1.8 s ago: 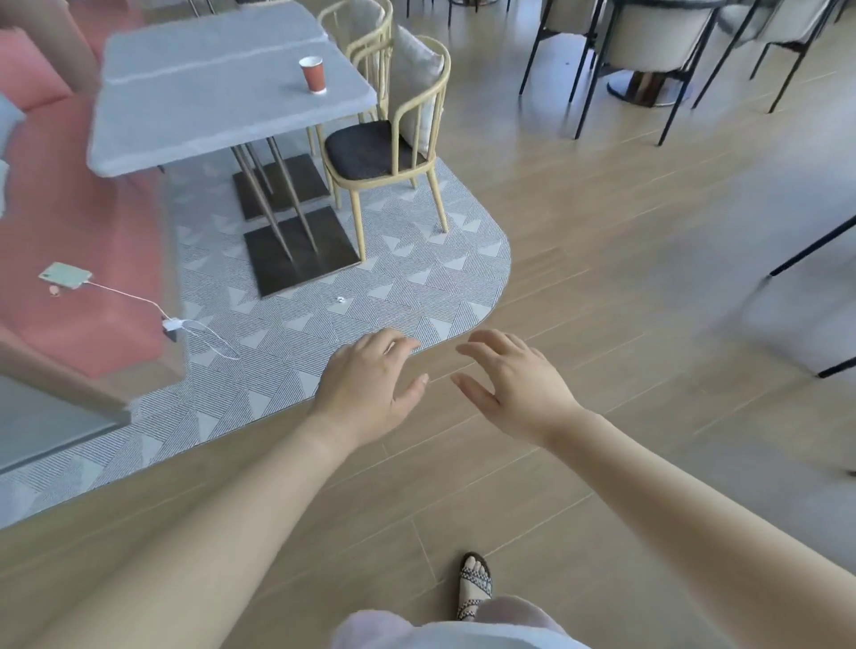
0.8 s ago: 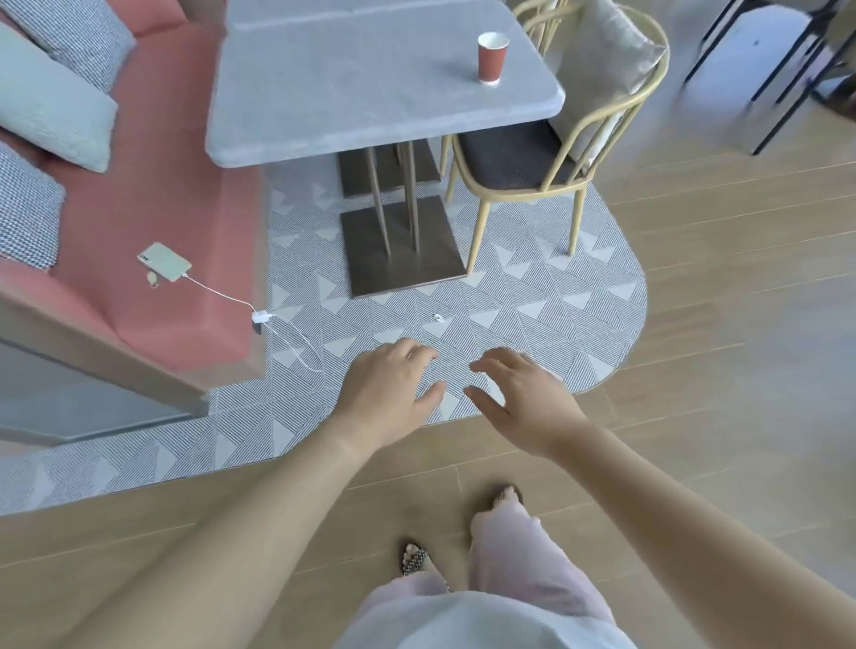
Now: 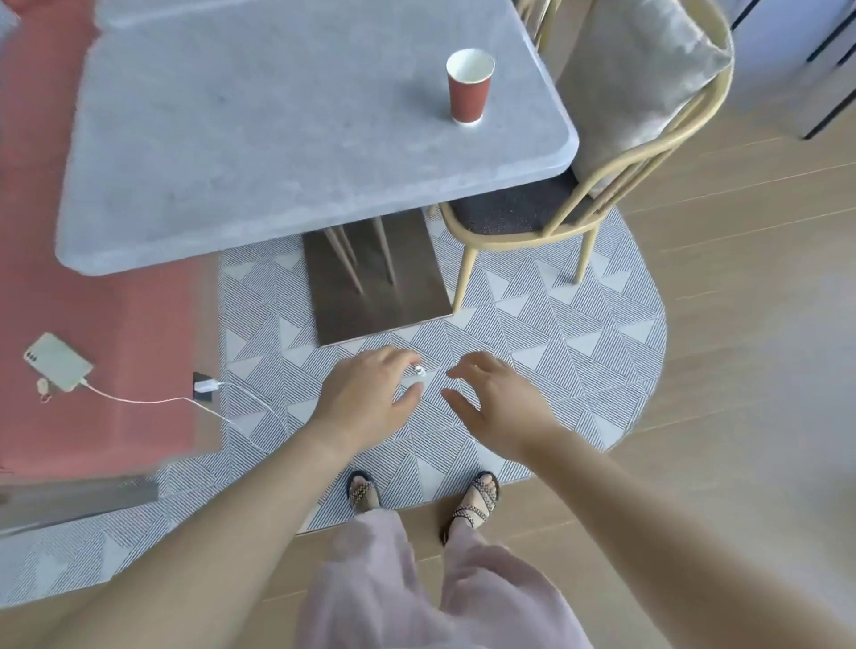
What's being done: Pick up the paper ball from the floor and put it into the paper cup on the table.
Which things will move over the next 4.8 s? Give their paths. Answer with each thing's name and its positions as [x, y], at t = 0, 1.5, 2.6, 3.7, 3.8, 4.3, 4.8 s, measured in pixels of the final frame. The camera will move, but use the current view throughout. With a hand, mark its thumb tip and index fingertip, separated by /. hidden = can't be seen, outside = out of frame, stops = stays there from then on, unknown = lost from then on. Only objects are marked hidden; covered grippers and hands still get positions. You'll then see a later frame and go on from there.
small white paper ball: [419, 371] [421, 372] [443, 339] [489, 127] [477, 107] [476, 54] hidden
left hand: [420, 380]/[418, 353] [421, 373]/[424, 364] [443, 341]/[435, 343] [473, 113]/[482, 112] [463, 91]/[472, 91] [450, 52]/[459, 48] [447, 83]/[446, 87]
right hand: [444, 390]/[448, 371] [435, 376]/[437, 371] [451, 349]/[457, 335] [510, 122]/[512, 123] [500, 97]/[503, 102] [492, 48]/[495, 48] [480, 76]/[478, 64]

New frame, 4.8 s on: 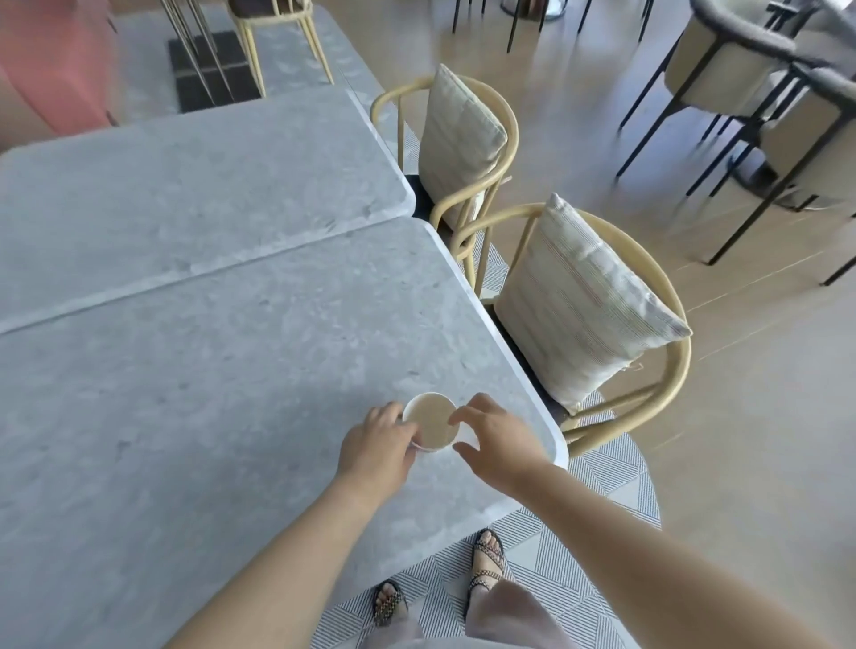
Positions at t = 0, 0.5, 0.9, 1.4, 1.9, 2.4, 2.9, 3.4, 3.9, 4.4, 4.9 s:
red paper cup: [429, 422] [412, 401] [461, 399] [623, 430] outside outside outside outside outside outside outside
left hand: [416, 441]/[413, 434] [400, 426]/[396, 416] [454, 418]/[447, 405] [616, 462]/[627, 391] outside outside outside outside outside outside outside
right hand: [456, 440]/[449, 416] [428, 435]/[425, 419] [471, 430]/[477, 410] [641, 474]/[646, 459] outside outside outside outside outside outside outside

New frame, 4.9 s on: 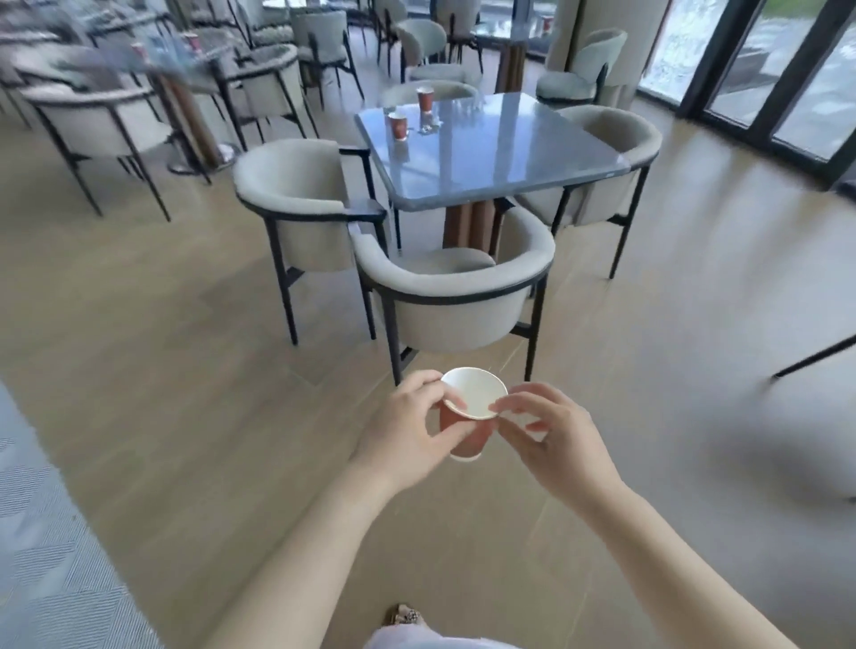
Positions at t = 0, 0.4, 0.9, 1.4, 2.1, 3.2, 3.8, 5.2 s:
red paper cup: [471, 409] [316, 324] [255, 221] [174, 194] [96, 148] [145, 78] [212, 69] [319, 139]
left hand: [477, 427]/[468, 410] [313, 332]/[302, 299] [247, 226]/[249, 218] [172, 199]/[170, 195] [96, 151]/[94, 148] [141, 80]/[143, 77] [208, 71]/[207, 68] [315, 139]/[316, 140]
right hand: [496, 427]/[489, 413] [342, 331]/[333, 321] [276, 224]/[268, 216] [191, 195]/[184, 189] [110, 150]/[107, 147] [152, 81]/[151, 79] [216, 75]/[216, 72] [315, 142]/[317, 141]

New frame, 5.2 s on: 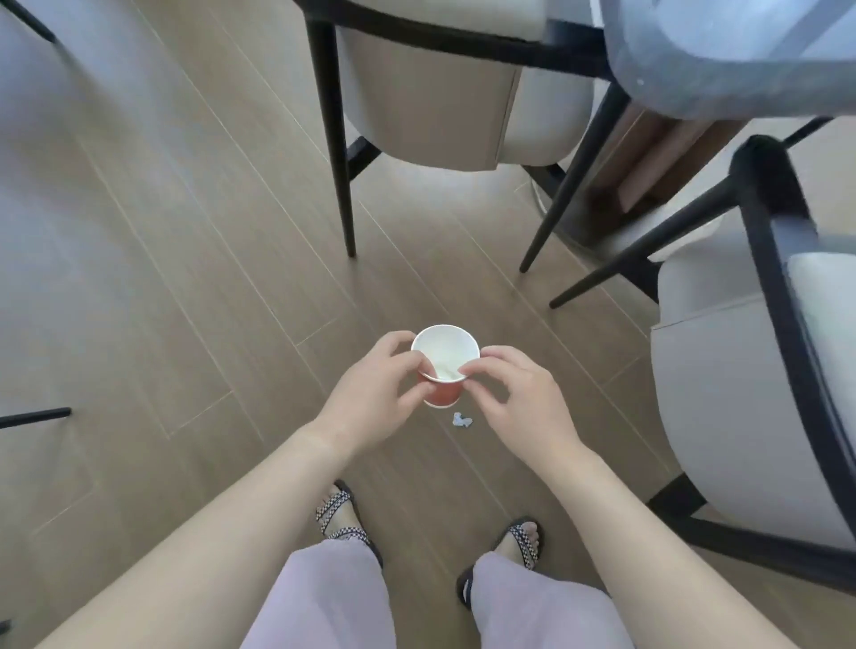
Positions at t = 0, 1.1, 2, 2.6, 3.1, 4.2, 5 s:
red paper cup: [444, 363] [447, 367] [460, 371] [460, 370] [458, 372] [464, 366] [478, 222]
crumpled white paper ball: [461, 420] [459, 420] [488, 386] [490, 377] [474, 378] hidden hidden
small white paper ball: hidden [503, 373] [502, 372] [498, 379] [479, 379] hidden hidden
left hand: [434, 383]/[430, 379] [447, 382]/[447, 367] [455, 387]/[457, 373] [456, 384]/[456, 374] [457, 382]/[453, 356] [467, 381]/[457, 350] [459, 278]/[454, 244]
right hand: [466, 383]/[461, 375] [462, 419]/[461, 409] [495, 382]/[495, 384] [493, 370]/[497, 376] [471, 376]/[469, 368] [470, 378]/[470, 374] [506, 284]/[499, 262]

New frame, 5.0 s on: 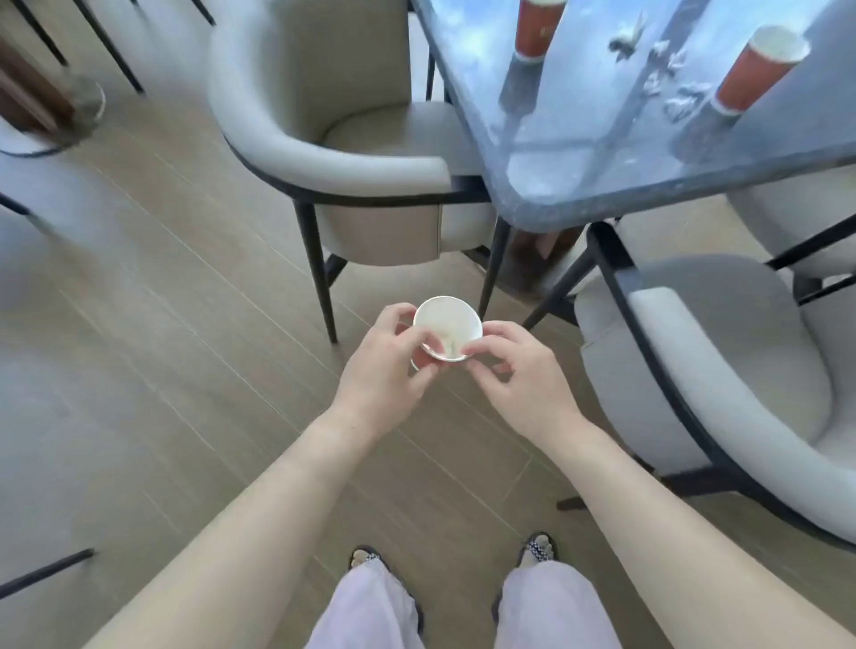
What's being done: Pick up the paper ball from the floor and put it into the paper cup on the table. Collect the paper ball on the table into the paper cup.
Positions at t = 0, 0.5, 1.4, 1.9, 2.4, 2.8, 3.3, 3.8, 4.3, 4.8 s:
red paper cup: [445, 332] [424, 271] [574, 152] [620, 108] [619, 43] [633, 50] [621, 37] stops
twisted white paper scrap: [679, 107] [679, 107] [679, 107] [679, 107] [679, 107] [679, 107] [677, 75] [674, 40] outside hidden
twisted white paper scrap: [651, 84] [651, 84] [651, 84] [651, 84] [651, 84] [651, 84] [651, 84] [651, 84] [658, 71] [665, 56]
left hand: [443, 363]/[436, 346] [404, 322]/[399, 301] [569, 164]/[581, 129] [611, 98]/[622, 62] [607, 24]/[624, 7] [633, 45]/[658, 21] [628, 46]/[635, 23] [626, 49]/[629, 30] [633, 40]/[637, 10] [632, 32]/outside
right hand: [467, 361]/[461, 351] [443, 323]/[446, 283] [598, 174]/[604, 154] [634, 131]/[639, 116] [619, 70]/[621, 63] [637, 62]/[635, 64] [666, 72]/[667, 54] [672, 115]/[650, 107] [663, 5]/outside [671, 51]/[667, 31]

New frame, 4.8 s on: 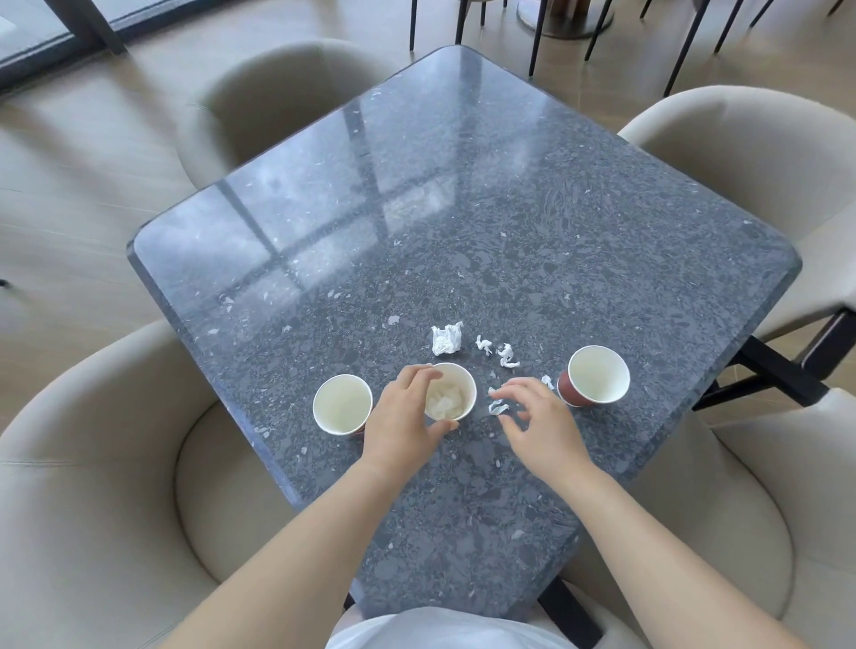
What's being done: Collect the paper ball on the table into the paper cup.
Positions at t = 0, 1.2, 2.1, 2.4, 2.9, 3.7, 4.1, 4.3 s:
large crumpled paper ball: [447, 339] [447, 339] [447, 339] [447, 339] [453, 338] [440, 404] stops
twisted white paper scrap: [498, 403] [490, 366] hidden hidden hidden hidden hidden hidden
tiny white paper scrap: [484, 345] [484, 345] [484, 345] [486, 345] [488, 344] [461, 398] hidden hidden
left hand: [455, 421]/[441, 375] [451, 401]/[446, 397] [432, 418]/[426, 379] [432, 356]/[431, 332] [452, 345]/[461, 321] [439, 414]/[433, 371] [443, 416]/[436, 373] [457, 430]/[442, 373]
right hand: [503, 416]/[488, 398] [495, 368]/[486, 360] [460, 383]/[448, 364] [482, 355]/[470, 340] [491, 352]/[481, 339] [468, 409]/[456, 391] [522, 410]/[506, 393] [525, 414]/[506, 395]

